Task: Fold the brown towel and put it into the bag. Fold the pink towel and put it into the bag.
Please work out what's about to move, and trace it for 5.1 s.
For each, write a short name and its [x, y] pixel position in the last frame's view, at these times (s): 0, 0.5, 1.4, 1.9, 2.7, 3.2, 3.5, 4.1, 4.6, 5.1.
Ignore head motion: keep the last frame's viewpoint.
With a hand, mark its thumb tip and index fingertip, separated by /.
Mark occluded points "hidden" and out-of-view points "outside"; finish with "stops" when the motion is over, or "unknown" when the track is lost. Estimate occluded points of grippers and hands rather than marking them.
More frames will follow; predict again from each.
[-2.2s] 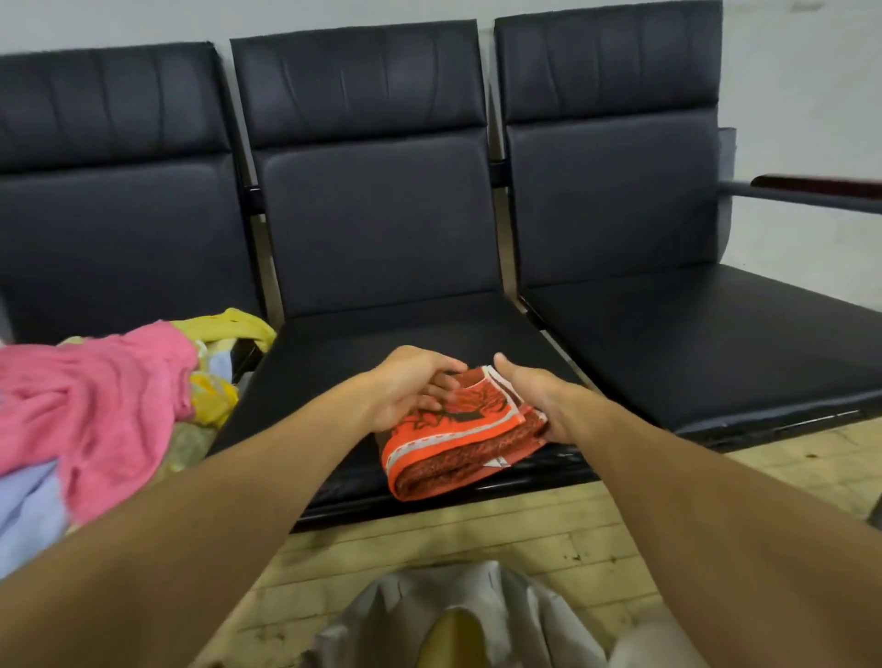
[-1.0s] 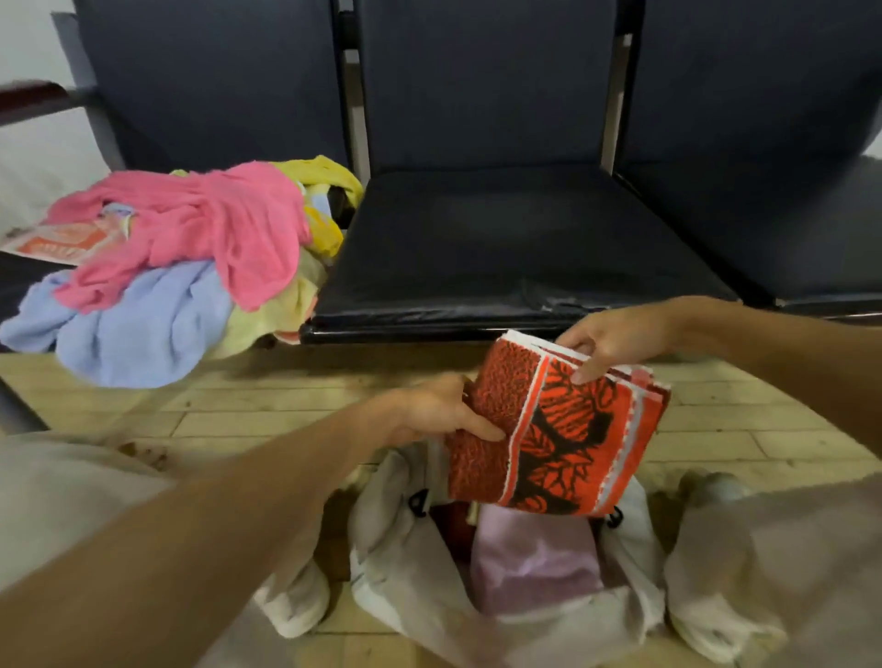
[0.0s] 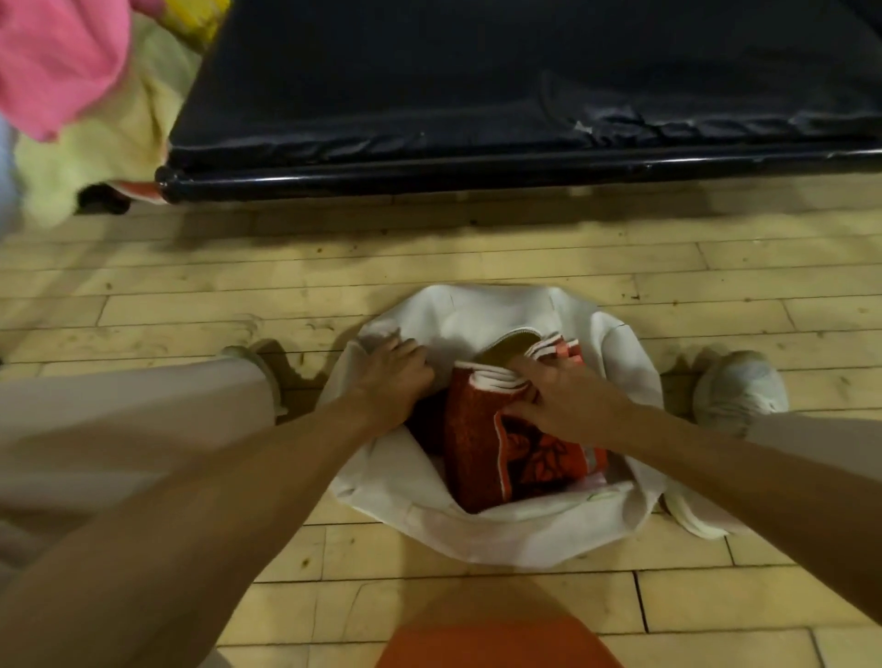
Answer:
red-brown patterned towel: [517, 441] [478, 448] [460, 415] [470, 427] [485, 365] stops
pink towel: [55, 58] [55, 58] [55, 58] [55, 58] [55, 58] [55, 58] [55, 58] outside outside outside
white zippered bag: [496, 430] [492, 434] [496, 431] [491, 432] [486, 426] [486, 334] stops
left hand: [418, 379]/[424, 374] [416, 373]/[413, 370] [408, 388]/[408, 385] [425, 398]/[424, 396] [463, 365]/[464, 357] [483, 155]/[500, 145] outside outside outside [292, 28]/outside
right hand: [501, 402]/[500, 358] [464, 432]/[457, 392] [471, 499]/[429, 482] [510, 460]/[461, 474] [530, 412]/[531, 410] [525, 253]/[510, 220] outside [63, 15]/[117, 35] outside outside

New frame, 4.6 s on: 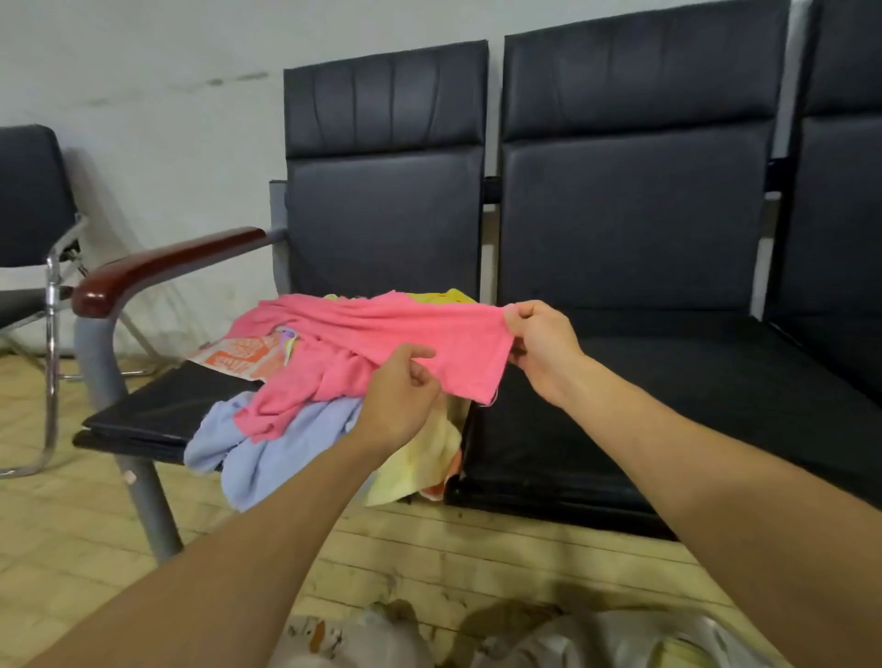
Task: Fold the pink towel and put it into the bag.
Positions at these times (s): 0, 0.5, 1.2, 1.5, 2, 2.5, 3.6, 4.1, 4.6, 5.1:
pink towel: [427, 337] [576, 389] [608, 407] [639, 429] [648, 438] [647, 448] [699, 426] [663, 460] [697, 454] [778, 416]
left hand: [425, 381]/[433, 353] [543, 419]/[540, 367] [639, 458]/[637, 457] [630, 471]/[633, 467] [582, 423]/[555, 432] [593, 446]/[575, 439] [575, 372]/[581, 373] [510, 360]/[502, 377] [564, 376]/[570, 377] [594, 120]/[627, 128]
right hand: [509, 320]/[499, 317] [783, 319]/[756, 319] [713, 430]/[698, 417] [746, 423]/[734, 427] [721, 418]/[722, 417] [684, 418]/[694, 430] [774, 377]/[779, 355] [807, 459]/[826, 463] [851, 321]/[839, 342] outside

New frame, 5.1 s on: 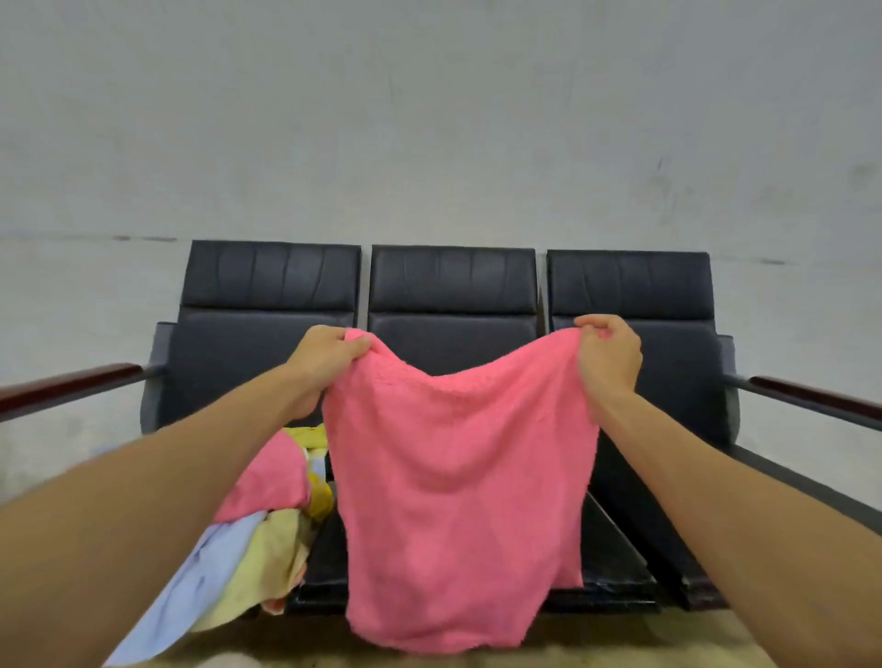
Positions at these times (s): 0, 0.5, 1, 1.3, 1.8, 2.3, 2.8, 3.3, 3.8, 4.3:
pink towel: [459, 493] [478, 499] [481, 485] [489, 498] [483, 490] [474, 506] [464, 499] [467, 559] [457, 533] [464, 527]
left hand: [371, 340]/[383, 348] [349, 314]/[350, 337] [350, 285]/[348, 294] [329, 324]/[338, 324] [358, 345]/[355, 333] [337, 350]/[342, 352] [357, 375]/[352, 374] [391, 479]/[392, 482] [386, 542]/[391, 539] [364, 498]/[365, 502]
right hand: [597, 334]/[577, 319] [621, 313]/[625, 304] [636, 334]/[621, 318] [630, 334]/[619, 321] [616, 372]/[610, 343] [607, 362]/[595, 359] [581, 392]/[578, 380] [564, 487]/[544, 489] [541, 532]/[528, 536] [564, 490]/[559, 501]

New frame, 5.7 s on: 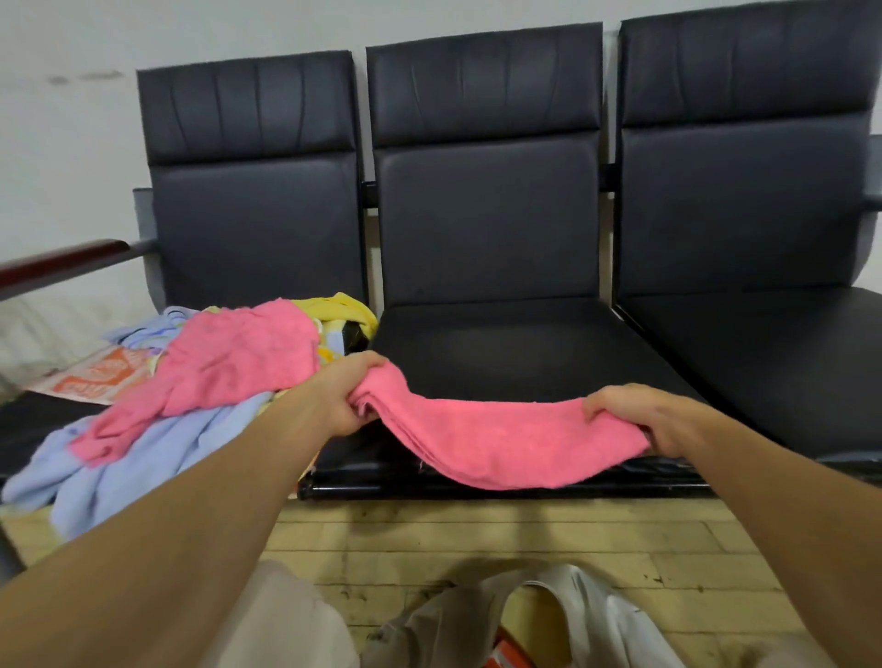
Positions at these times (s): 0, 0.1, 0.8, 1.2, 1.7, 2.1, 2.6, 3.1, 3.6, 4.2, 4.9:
pink towel: [496, 441] [508, 442] [562, 455] [541, 439] [533, 437] [595, 547] outside outside [518, 643] [534, 635] [529, 631]
white zippered bag: [521, 623] [521, 623] [521, 623] [521, 623] [521, 623] [521, 623] [521, 623] outside outside outside [503, 619]
left hand: [392, 367]/[387, 376] [411, 354]/[411, 363] [595, 385]/[594, 411] [476, 414]/[501, 418] [522, 426]/[495, 360] [566, 536]/[554, 505] [514, 653]/[524, 659] [548, 569]/[545, 571] [538, 527]/[537, 531] [543, 557]/[543, 560] [502, 544]/[511, 546]
right hand: [584, 416]/[588, 417] [586, 397]/[589, 412] [597, 393]/[588, 412] [566, 390]/[585, 401] [538, 386]/[527, 375] [599, 491]/[608, 495] [585, 665]/[585, 659] outside/[553, 656] [528, 644]/[542, 602] [486, 655]/[493, 621] [582, 583]/[567, 592]

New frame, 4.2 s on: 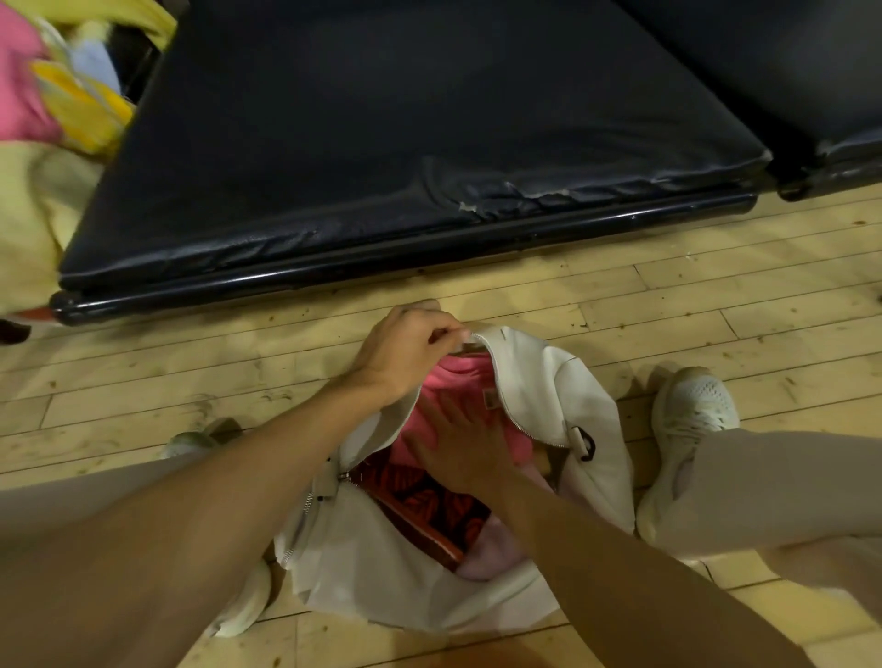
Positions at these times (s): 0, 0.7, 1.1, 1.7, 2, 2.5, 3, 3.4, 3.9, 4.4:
pink towel: [21, 80] [21, 80] [21, 80] [41, 118] [46, 125] [52, 122] [117, 75] [257, 119] [406, 187] [403, 210]
white zippered bag: [455, 485] [446, 386] stops
left hand: [465, 331]/[466, 333] [400, 331]/[415, 330] [122, 174]/[164, 178] outside outside outside outside outside [403, 72]/[410, 91] [344, 232]/[297, 211]
right hand: [411, 429]/[419, 396] [509, 355]/[491, 367] [280, 171]/[264, 181] outside outside/[10, 88] outside outside outside [557, 15]/[568, 19] [439, 109]/[462, 101]

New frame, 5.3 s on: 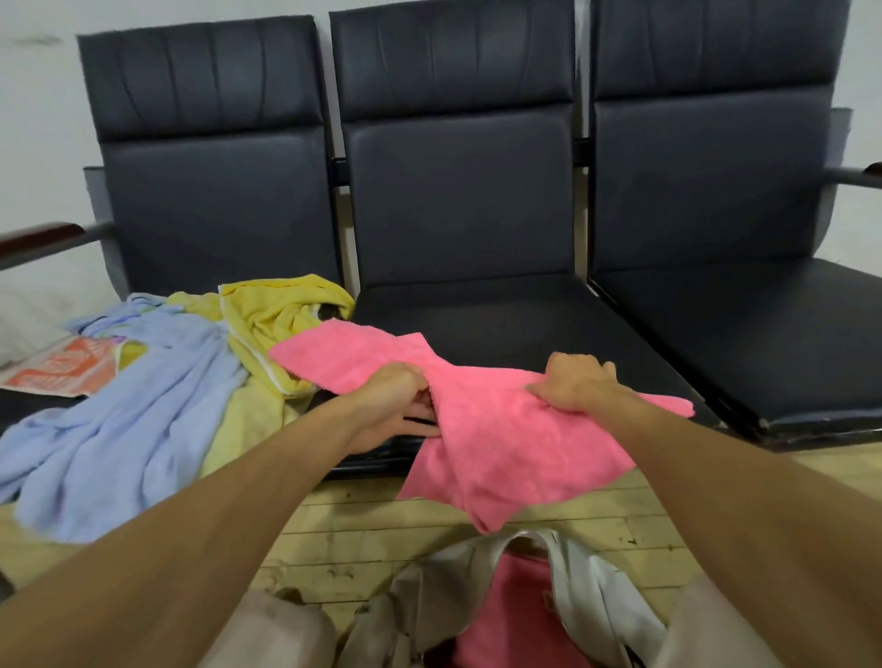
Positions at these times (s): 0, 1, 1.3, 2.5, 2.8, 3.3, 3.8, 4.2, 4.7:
pink towel: [485, 420] [512, 432] [507, 439] [490, 441] [485, 420] [509, 355] [505, 335] [486, 347] [478, 323]
left hand: [429, 385]/[453, 393] [431, 402]/[433, 402] [403, 361]/[417, 378] [349, 348]/[335, 364] [348, 310]/[347, 305] [284, 117]/[311, 126] [212, 58]/[246, 66] [189, 36]/[182, 10] [149, 45]/[164, 57]
right hand: [527, 379]/[549, 379] [553, 343]/[561, 336] [565, 370]/[566, 358] [615, 322]/[601, 313] [642, 257]/[626, 244] [770, 118]/[733, 36] [863, 1]/outside [716, 64]/[729, 47] [863, 14]/[771, 17]

